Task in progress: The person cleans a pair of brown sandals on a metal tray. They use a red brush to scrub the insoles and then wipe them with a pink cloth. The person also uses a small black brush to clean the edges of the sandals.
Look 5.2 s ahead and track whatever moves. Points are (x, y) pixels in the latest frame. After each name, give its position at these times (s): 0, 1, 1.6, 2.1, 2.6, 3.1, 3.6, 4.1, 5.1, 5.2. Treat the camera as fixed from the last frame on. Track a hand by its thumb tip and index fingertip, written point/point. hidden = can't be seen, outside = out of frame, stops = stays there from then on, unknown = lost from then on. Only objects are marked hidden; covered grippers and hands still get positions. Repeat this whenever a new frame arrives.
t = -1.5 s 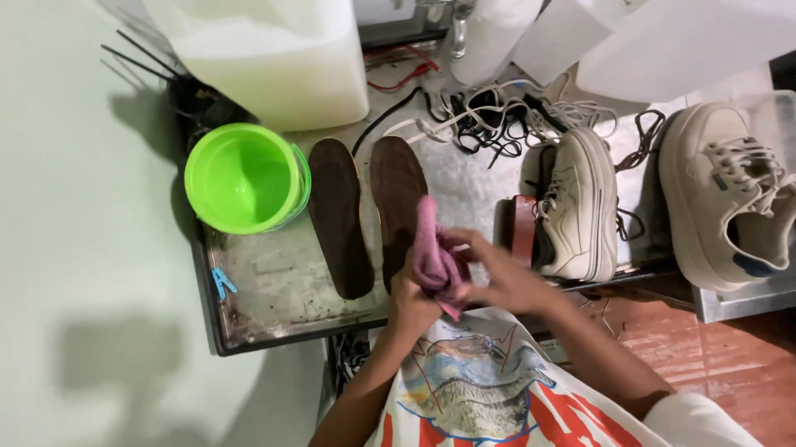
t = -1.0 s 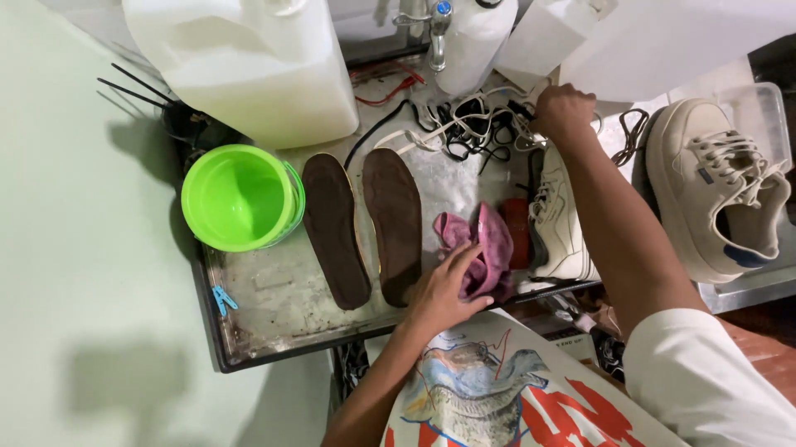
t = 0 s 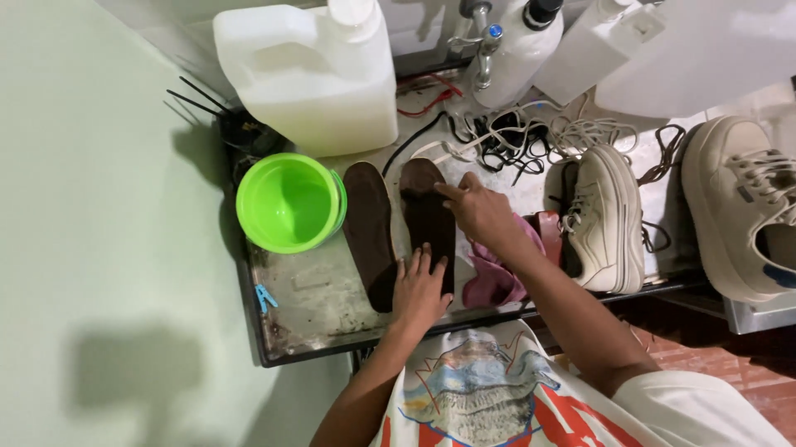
small black brush: (445, 202) (327, 199) (445, 206) (455, 200) (455, 194) (448, 175) (461, 180) (462, 186) (446, 188) (461, 190)
left hand: (450, 295)/(444, 259) (332, 235)/(239, 254) (446, 255)/(435, 225) (445, 254)/(436, 223) (447, 253)/(435, 222) stops
right hand: (446, 204)/(436, 189) (350, 203)/(344, 192) (473, 219)/(456, 208) (478, 212)/(464, 201) (466, 209)/(453, 195) (463, 192)/(457, 180) (473, 195)/(465, 181) (470, 198)/(461, 185) (461, 200)/(453, 190) (480, 208)/(472, 199)

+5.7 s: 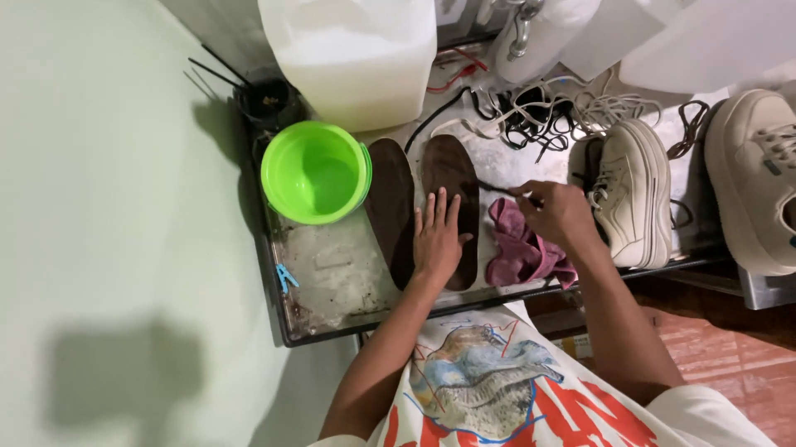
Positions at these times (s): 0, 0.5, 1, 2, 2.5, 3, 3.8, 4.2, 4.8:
small black brush: (501, 190) (518, 189) (383, 168) (415, 189) (467, 248) (478, 211) (494, 196) (465, 231) (462, 235)
left hand: (470, 236)/(457, 196) (468, 236)/(453, 204) (365, 219)/(333, 204) (355, 218)/(343, 222) (465, 303)/(460, 293) (462, 295)/(458, 288) (468, 287)/(470, 278) (471, 287)/(469, 286) (470, 288)/(468, 285)
right hand: (518, 206)/(513, 197) (540, 212)/(529, 199) (420, 174)/(403, 160) (458, 192)/(437, 179) (483, 244)/(485, 234) (493, 208)/(490, 197) (508, 194)/(510, 181) (467, 232)/(471, 220) (464, 238)/(467, 225)

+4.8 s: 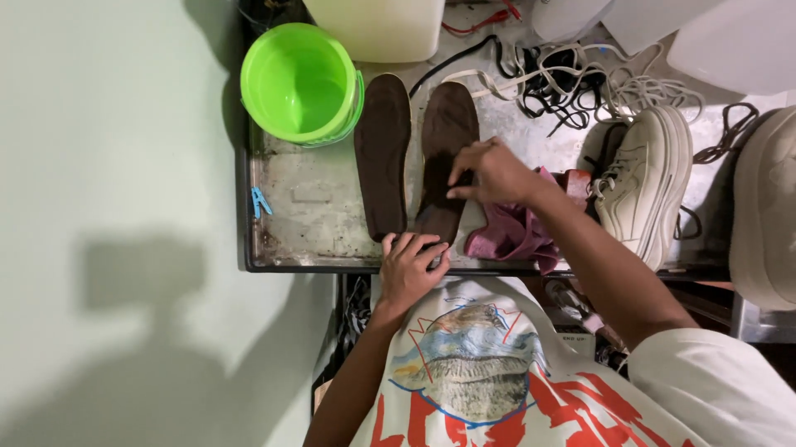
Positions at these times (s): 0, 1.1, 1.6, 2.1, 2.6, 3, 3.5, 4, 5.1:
pink cloth: (512, 230) (512, 230) (512, 230) (512, 230) (512, 230) (533, 211) (488, 205) (443, 169) (441, 185)
small black brush: (448, 192) (473, 174) (466, 173) (493, 150) (558, 121) (533, 122) stops
left hand: (446, 251)/(445, 248) (446, 252)/(445, 249) (445, 252)/(444, 248) (446, 252)/(445, 248) (453, 253)/(444, 252) (520, 242)/(527, 213) (479, 222)/(472, 193) (447, 256)/(442, 246) (449, 241)/(444, 230)
right hand: (452, 198)/(457, 185) (477, 178)/(480, 166) (481, 179)/(484, 164) (517, 160)/(514, 146) (579, 136)/(578, 126) (561, 143)/(549, 133) (486, 228)/(509, 148) (450, 192)/(440, 164) (451, 197)/(454, 168)

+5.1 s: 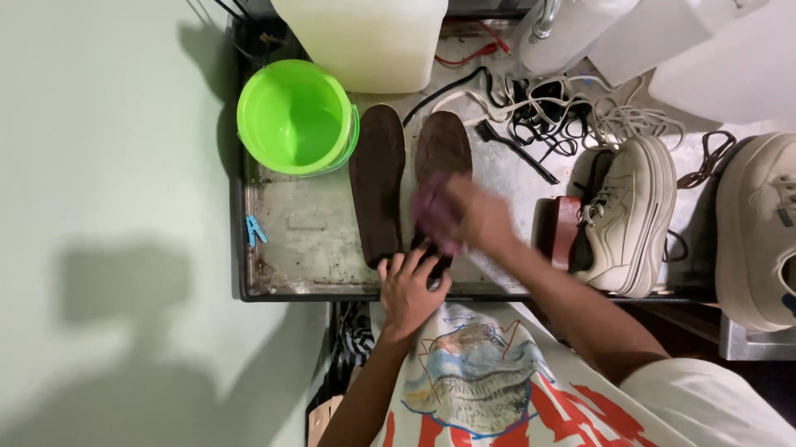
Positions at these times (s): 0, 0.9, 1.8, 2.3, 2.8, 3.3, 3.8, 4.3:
pink cloth: (435, 211) (459, 121) (442, 129) (429, 158) (431, 193) (434, 174) (434, 148) (440, 137)
brown insole: (442, 180) (441, 193) (450, 204) (449, 211) (447, 212) (450, 213) (449, 207) (449, 202)
left hand: (445, 269)/(439, 257) (444, 273)/(440, 265) (460, 262)/(452, 229) (462, 261)/(450, 229) (461, 261)/(449, 233) (462, 259)/(450, 229) stops
right hand: (446, 225)/(448, 196) (467, 120)/(481, 100) (440, 135)/(438, 111) (435, 162)/(427, 146) (444, 209)/(431, 188) (444, 180)/(433, 159) (445, 146)/(442, 130) (449, 135)/(447, 119)

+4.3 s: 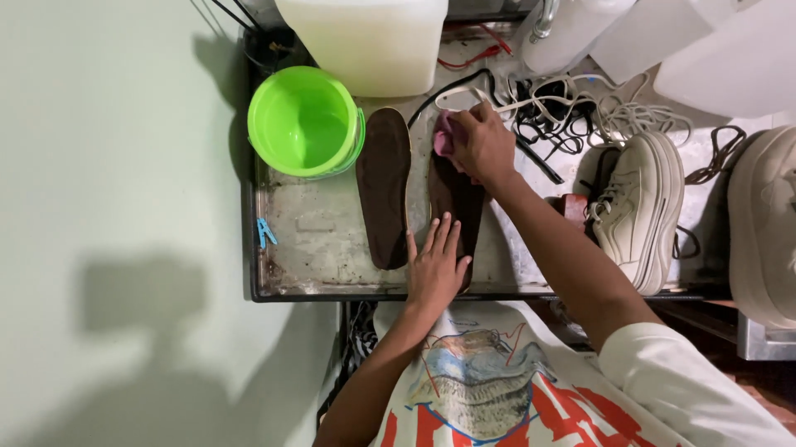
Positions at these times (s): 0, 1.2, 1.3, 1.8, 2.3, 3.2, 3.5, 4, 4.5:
pink cloth: (446, 138) (387, 142) (405, 127) (418, 130) (462, 224) (453, 168) (448, 119) (533, 205) (488, 222)
brown insole: (456, 202) (458, 211) (454, 215) (454, 214) (455, 206) (456, 213) (460, 209) (457, 206) (463, 171)
left hand: (469, 258)/(459, 225) (469, 257)/(457, 225) (468, 256)/(456, 223) (468, 257)/(458, 224) (462, 267)/(450, 259) (467, 266)/(453, 261) (466, 267)/(453, 262) (461, 289)/(453, 267) (446, 243)/(445, 237)
right hand: (455, 136)/(452, 121) (387, 152)/(381, 128) (415, 123)/(405, 99) (429, 130)/(424, 106) (464, 233)/(453, 209) (458, 176)/(457, 151) (454, 115)/(448, 97) (543, 195)/(543, 171) (497, 221)/(487, 194)

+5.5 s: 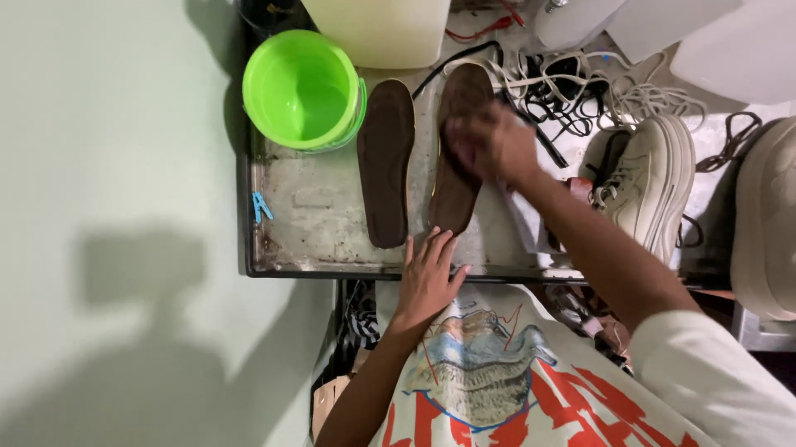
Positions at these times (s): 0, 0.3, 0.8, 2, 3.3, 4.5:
pink cloth: (466, 144) (459, 196) (461, 196) (467, 175) (399, 163) (501, 132)
right hand: (474, 149)/(462, 130) (462, 210)/(445, 189) (462, 209)/(451, 195) (466, 189)/(471, 182) (404, 168)/(389, 158) (504, 124)/(494, 100)

